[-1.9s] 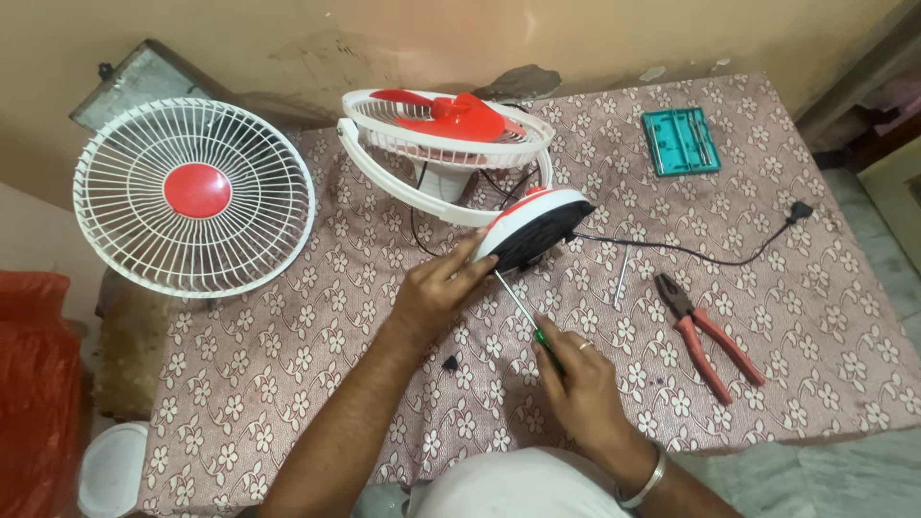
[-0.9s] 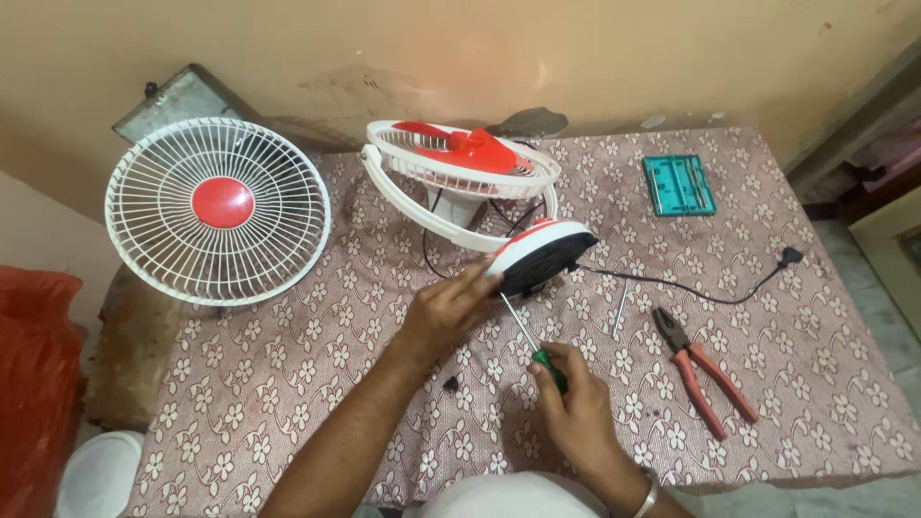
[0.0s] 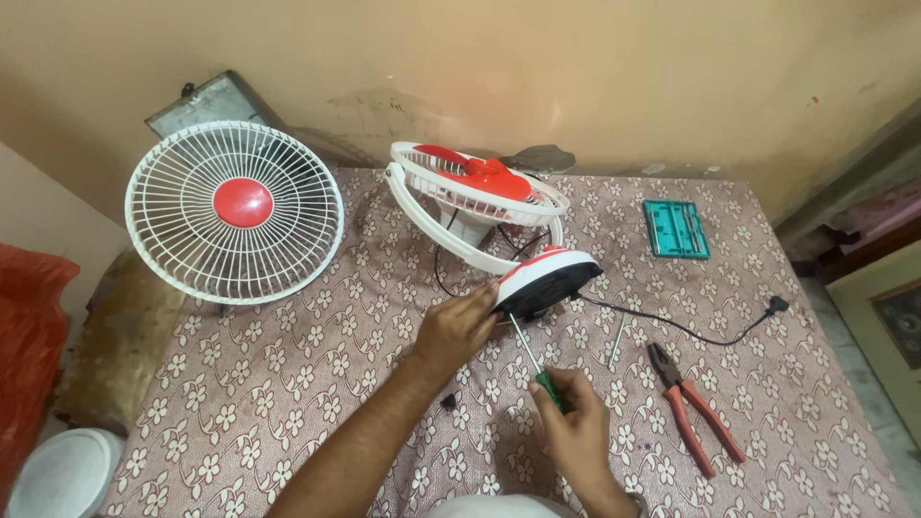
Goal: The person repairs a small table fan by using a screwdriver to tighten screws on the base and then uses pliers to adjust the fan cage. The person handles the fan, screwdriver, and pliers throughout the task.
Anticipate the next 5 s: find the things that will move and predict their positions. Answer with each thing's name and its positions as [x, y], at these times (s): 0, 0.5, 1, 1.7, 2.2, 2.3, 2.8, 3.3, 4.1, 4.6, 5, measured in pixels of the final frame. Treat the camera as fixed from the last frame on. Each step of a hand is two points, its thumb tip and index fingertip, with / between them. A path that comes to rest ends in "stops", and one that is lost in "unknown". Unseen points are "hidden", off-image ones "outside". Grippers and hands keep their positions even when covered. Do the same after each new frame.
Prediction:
green-handled screwdriver: [541, 374] [543, 370] [536, 344] [539, 367] [535, 372] [538, 371] [542, 372] [541, 369] [547, 370] [549, 369] [541, 374]
left hand: [495, 315]/[495, 283] [496, 313]/[495, 281] [495, 313]/[495, 283] [498, 326]/[504, 297] [495, 327]/[505, 299] [495, 326]/[505, 295] [498, 316]/[494, 280] stops
right hand: [533, 390]/[539, 377] [538, 386]/[544, 378] [533, 350]/[538, 345] [534, 385]/[549, 369] [531, 385]/[541, 374] [535, 383]/[540, 372] [540, 384]/[555, 366] [537, 387]/[548, 378] [538, 379]/[550, 363] [542, 376]/[557, 369] [530, 384]/[540, 373]

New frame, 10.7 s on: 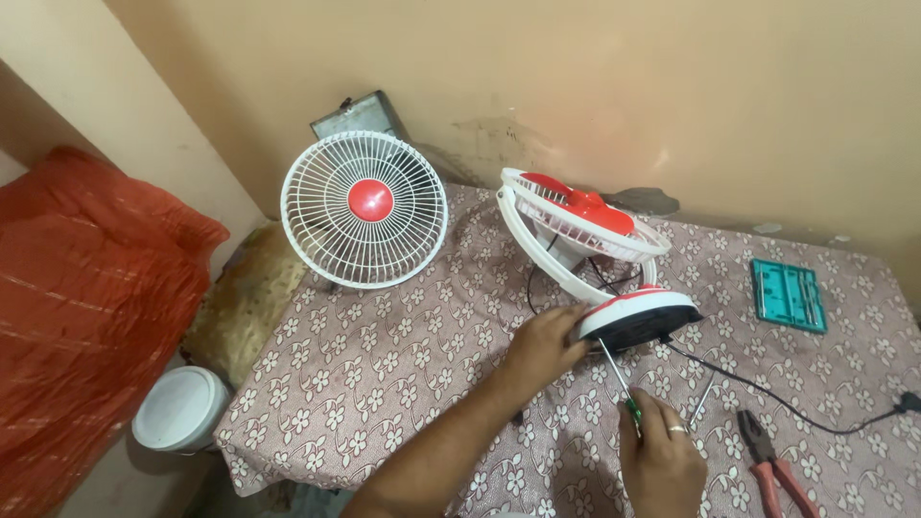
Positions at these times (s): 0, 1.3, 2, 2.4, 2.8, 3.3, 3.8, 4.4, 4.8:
green-handled screwdriver: [630, 401] [630, 395] [629, 414] [624, 408] [658, 447] [719, 479] [723, 488] stops
small black fan foot: [518, 419] [518, 419] [518, 419] [518, 419] [518, 419] [529, 430] [581, 435] [596, 435] hidden
left hand: [590, 346]/[585, 303] [607, 332]/[591, 294] [596, 333]/[599, 314] [596, 333]/[599, 312] [582, 347]/[579, 321] [535, 442]/[536, 427] [575, 436]/[585, 423] [575, 446]/[585, 418] [579, 373]/[579, 335]
right hand: [622, 408]/[635, 392] [621, 404]/[633, 397] [627, 403]/[628, 409] [614, 410]/[621, 418] [645, 448]/[659, 439] [693, 483]/[724, 469] [595, 452]/[602, 425] [607, 444]/[605, 427] [588, 381]/[585, 370]

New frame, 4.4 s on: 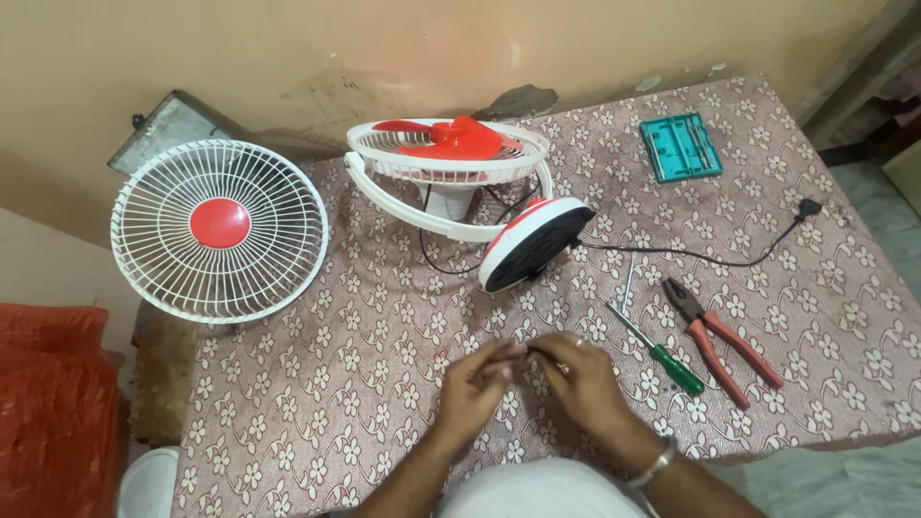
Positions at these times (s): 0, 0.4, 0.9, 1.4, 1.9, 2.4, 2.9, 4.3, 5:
green-handled screwdriver: [655, 348] [655, 348] [655, 348] [655, 348] [645, 343] [592, 357] [532, 341] stops
left hand: [508, 371]/[511, 340] [492, 300]/[480, 263] [486, 293]/[481, 269] [489, 287]/[483, 265] [488, 288]/[490, 272] stops
right hand: [535, 357]/[529, 342] [507, 301]/[502, 291] [502, 298]/[501, 289] [500, 291]/[503, 287] [598, 347]/[616, 325] [596, 376]/[605, 359] [536, 360]/[548, 351] stops

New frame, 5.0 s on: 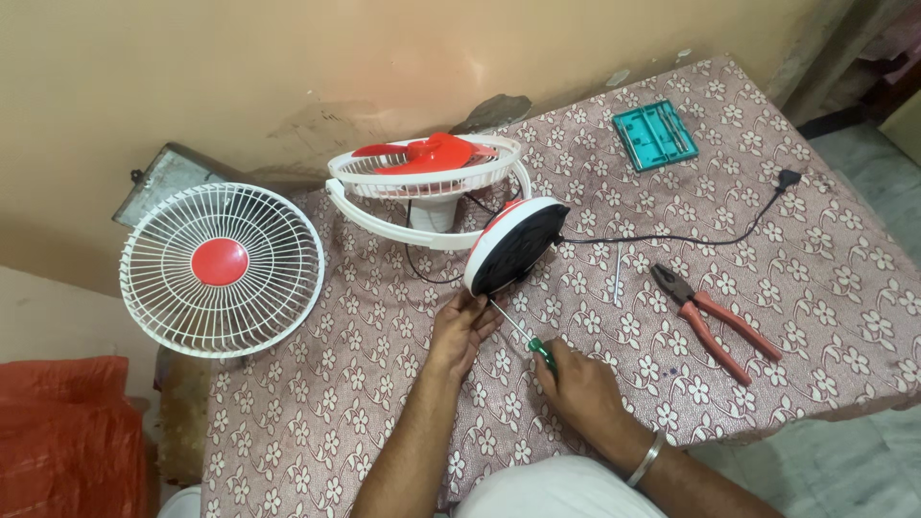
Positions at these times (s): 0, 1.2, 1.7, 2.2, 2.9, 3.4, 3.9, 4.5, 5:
right hand: [537, 360]/[548, 357] [535, 363]/[546, 352] [538, 363]/[545, 354] [539, 364]/[549, 357] [534, 362]/[546, 353] [525, 362]/[537, 350] [527, 355]/[536, 344] [541, 336]/[542, 333] [530, 345]/[540, 327]

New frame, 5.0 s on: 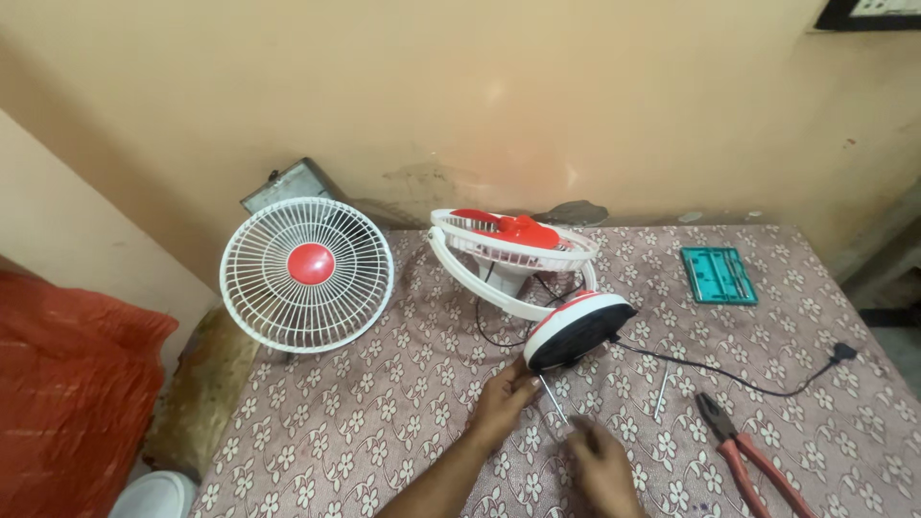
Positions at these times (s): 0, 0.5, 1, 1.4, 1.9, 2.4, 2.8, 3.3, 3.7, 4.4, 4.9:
left hand: [536, 381]/[533, 351] [540, 384]/[529, 349] [544, 387]/[532, 354] [543, 391]/[533, 357] [543, 397]/[535, 366] [543, 396]/[532, 360] [543, 395]/[533, 358] [538, 378]/[535, 351] [545, 367]/[539, 347] stops

